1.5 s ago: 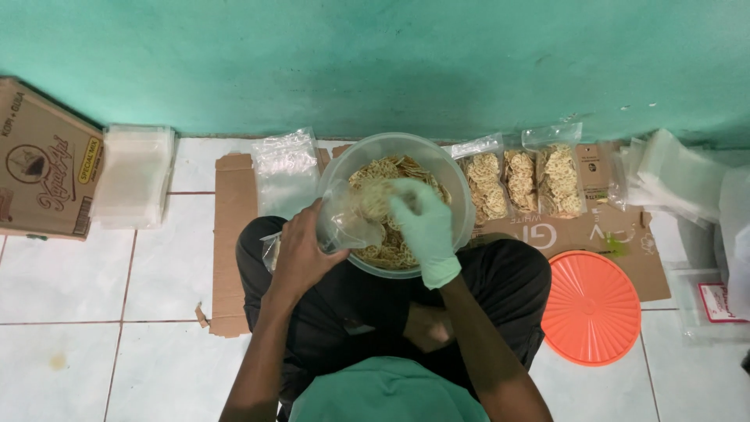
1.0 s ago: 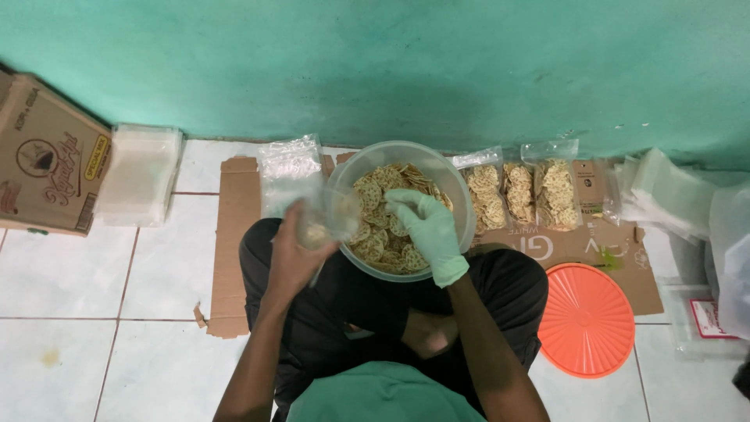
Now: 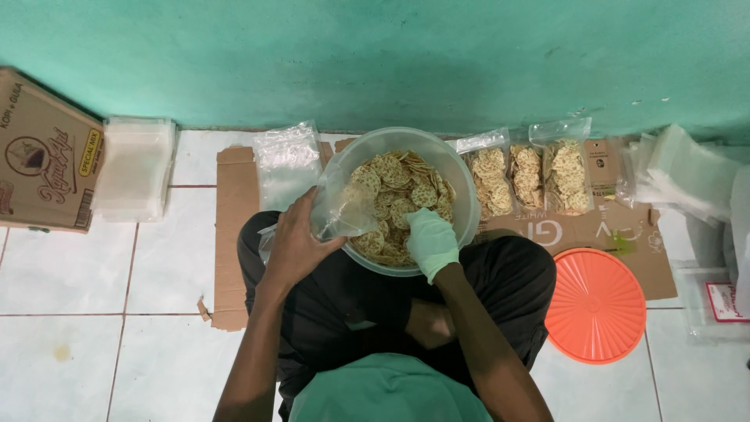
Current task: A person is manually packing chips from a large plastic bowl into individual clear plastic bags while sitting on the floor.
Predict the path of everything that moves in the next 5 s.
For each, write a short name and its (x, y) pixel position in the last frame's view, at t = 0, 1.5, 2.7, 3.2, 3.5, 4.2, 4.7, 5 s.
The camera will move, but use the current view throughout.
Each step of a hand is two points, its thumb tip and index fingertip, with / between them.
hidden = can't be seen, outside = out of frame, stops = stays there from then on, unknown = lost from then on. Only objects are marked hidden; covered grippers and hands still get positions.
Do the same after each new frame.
right hand: (405, 231)/(411, 220) (397, 213)/(393, 185) (428, 206)/(419, 191) (416, 222)/(411, 200) (418, 225)/(413, 200) (424, 223)/(418, 194) (422, 220)/(426, 185) (419, 217)/(423, 179)

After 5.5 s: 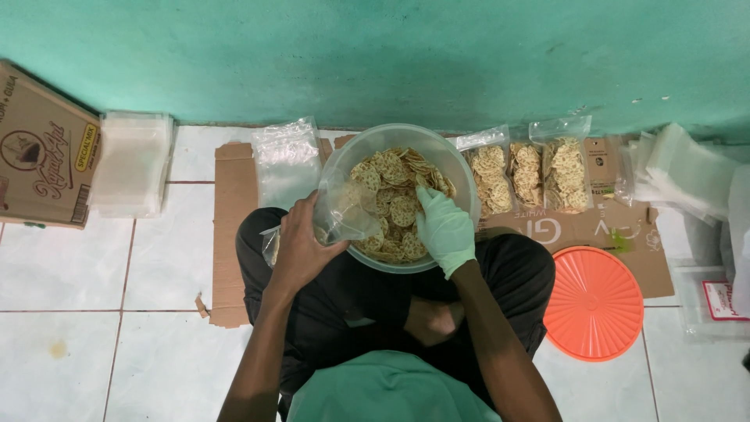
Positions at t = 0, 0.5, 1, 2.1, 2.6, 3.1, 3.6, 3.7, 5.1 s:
right hand: (419, 214)/(419, 183) (420, 213)/(423, 180) (421, 202)/(421, 188) (374, 194)/(369, 183) (401, 231)/(399, 208) (401, 231)/(402, 216) (398, 235)/(400, 225) (398, 234)/(400, 224) (404, 222)/(396, 209)

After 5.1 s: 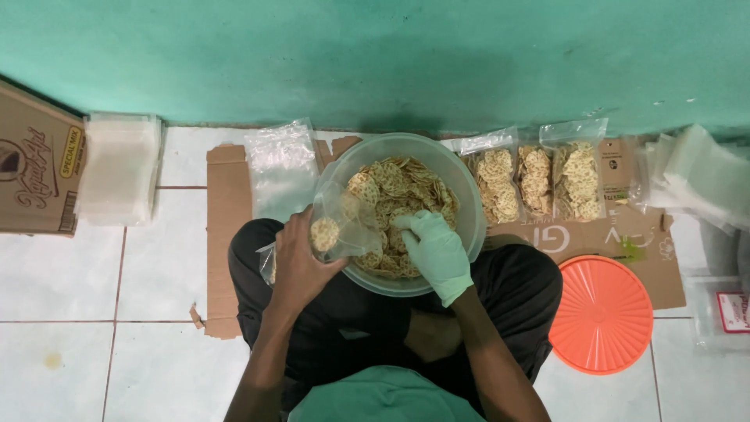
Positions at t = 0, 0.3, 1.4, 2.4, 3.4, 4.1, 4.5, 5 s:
clear plastic bag with chips: (332, 232) (334, 233) (309, 231) (321, 233) (308, 236) (324, 237) (328, 243) (326, 234)
left hand: (351, 256)/(315, 204) (356, 264)/(314, 205) (327, 254)/(296, 198) (341, 262)/(308, 202) (327, 256)/(286, 193) (341, 254)/(303, 199) (353, 284)/(316, 205) (348, 261)/(312, 198)
right hand: (404, 235)/(396, 222) (409, 212)/(408, 196) (405, 230)/(405, 221) (380, 203)/(378, 180) (407, 214)/(407, 194) (367, 223)/(359, 210) (399, 223)/(395, 208) (402, 235)/(401, 205)

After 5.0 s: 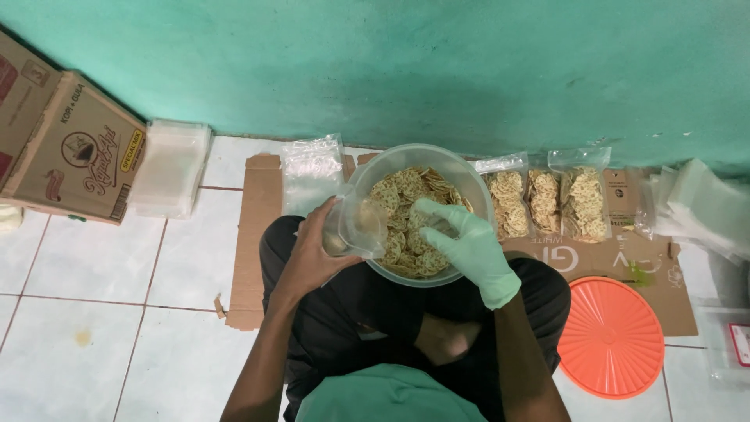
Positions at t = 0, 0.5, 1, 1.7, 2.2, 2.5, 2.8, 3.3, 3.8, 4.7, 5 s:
clear plastic bag with chips: (348, 231) (352, 234) (346, 237) (331, 239) (340, 239) (347, 230) (350, 235) stops
small handful of round chips: (420, 222) (386, 215) (354, 237) hidden hidden hidden hidden hidden hidden hidden hidden
left hand: (366, 257)/(336, 197) (365, 257)/(345, 196) (365, 254)/(351, 196) (371, 259)/(366, 224) (373, 256)/(358, 212) (364, 252)/(342, 199) (368, 259)/(343, 201) (366, 260)/(342, 203) (365, 261)/(341, 206) (366, 261)/(342, 203) (375, 275)/(346, 204)
right hand: (419, 233)/(419, 207) (407, 221)/(404, 201) (375, 231)/(364, 219) (360, 240)/(339, 225) (363, 241)/(347, 230) (418, 218)/(411, 201) (412, 247)/(397, 230) (409, 244)/(417, 225) (407, 256)/(417, 251) (419, 233)/(419, 226) (423, 221)/(420, 214)

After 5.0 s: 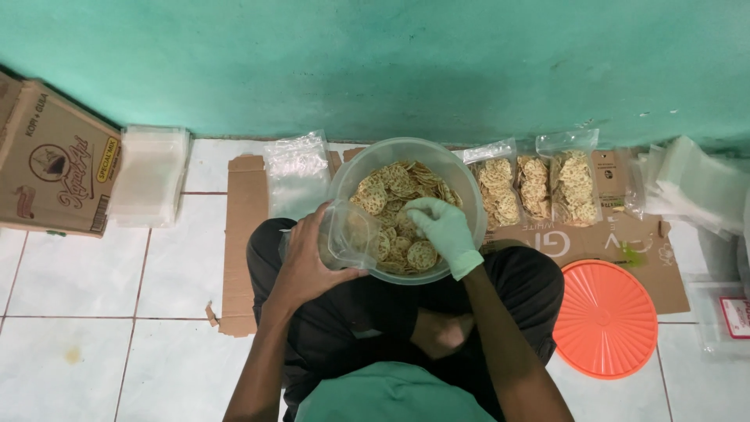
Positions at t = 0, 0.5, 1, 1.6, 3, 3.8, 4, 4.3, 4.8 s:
clear plastic bag with chips: (341, 236) (335, 239) (331, 239) (328, 241) (326, 242) (327, 241) (331, 237) (337, 234) (337, 234)
small handful of round chips: (407, 219) (356, 243) (344, 232) (329, 247) hidden hidden hidden hidden hidden
left hand: (365, 274)/(331, 203) (365, 273)/(327, 205) (364, 274)/(323, 204) (364, 269)/(321, 205) (358, 265)/(319, 209) (361, 262)/(321, 208) (353, 263)/(315, 211) stops
right hand: (412, 216)/(409, 209) (369, 240)/(360, 228) (347, 234)/(345, 218) (312, 239)/(319, 224) (327, 259)/(338, 246) (326, 244)/(329, 236) (352, 233)/(338, 224) (427, 208)/(421, 203) (423, 223)/(419, 203)

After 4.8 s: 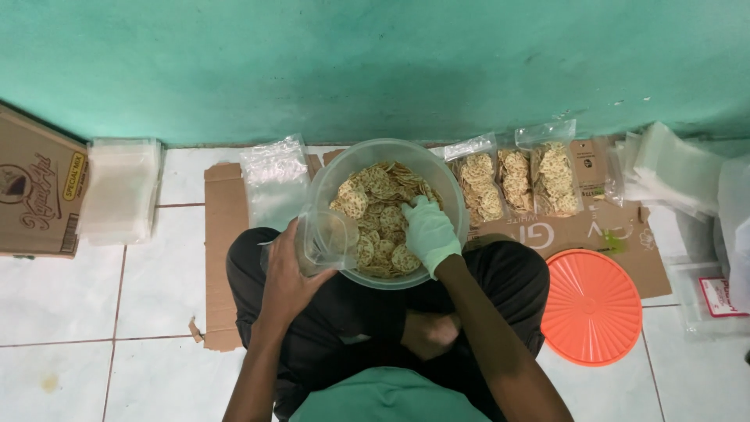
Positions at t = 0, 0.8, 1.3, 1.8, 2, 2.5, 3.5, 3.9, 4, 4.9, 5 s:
small handful of round chips: hidden hidden hidden hidden hidden hidden (375, 221) (335, 245) hidden hidden hidden
right hand: (408, 226)/(403, 207) (413, 202)/(409, 185) (406, 191)/(409, 177) (395, 237)/(397, 222) (398, 234)/(402, 211) (394, 233)/(393, 215) (389, 217)/(382, 211) (337, 242)/(348, 235) (319, 251)/(328, 240) (387, 200)/(388, 193) (379, 186)/(368, 174)

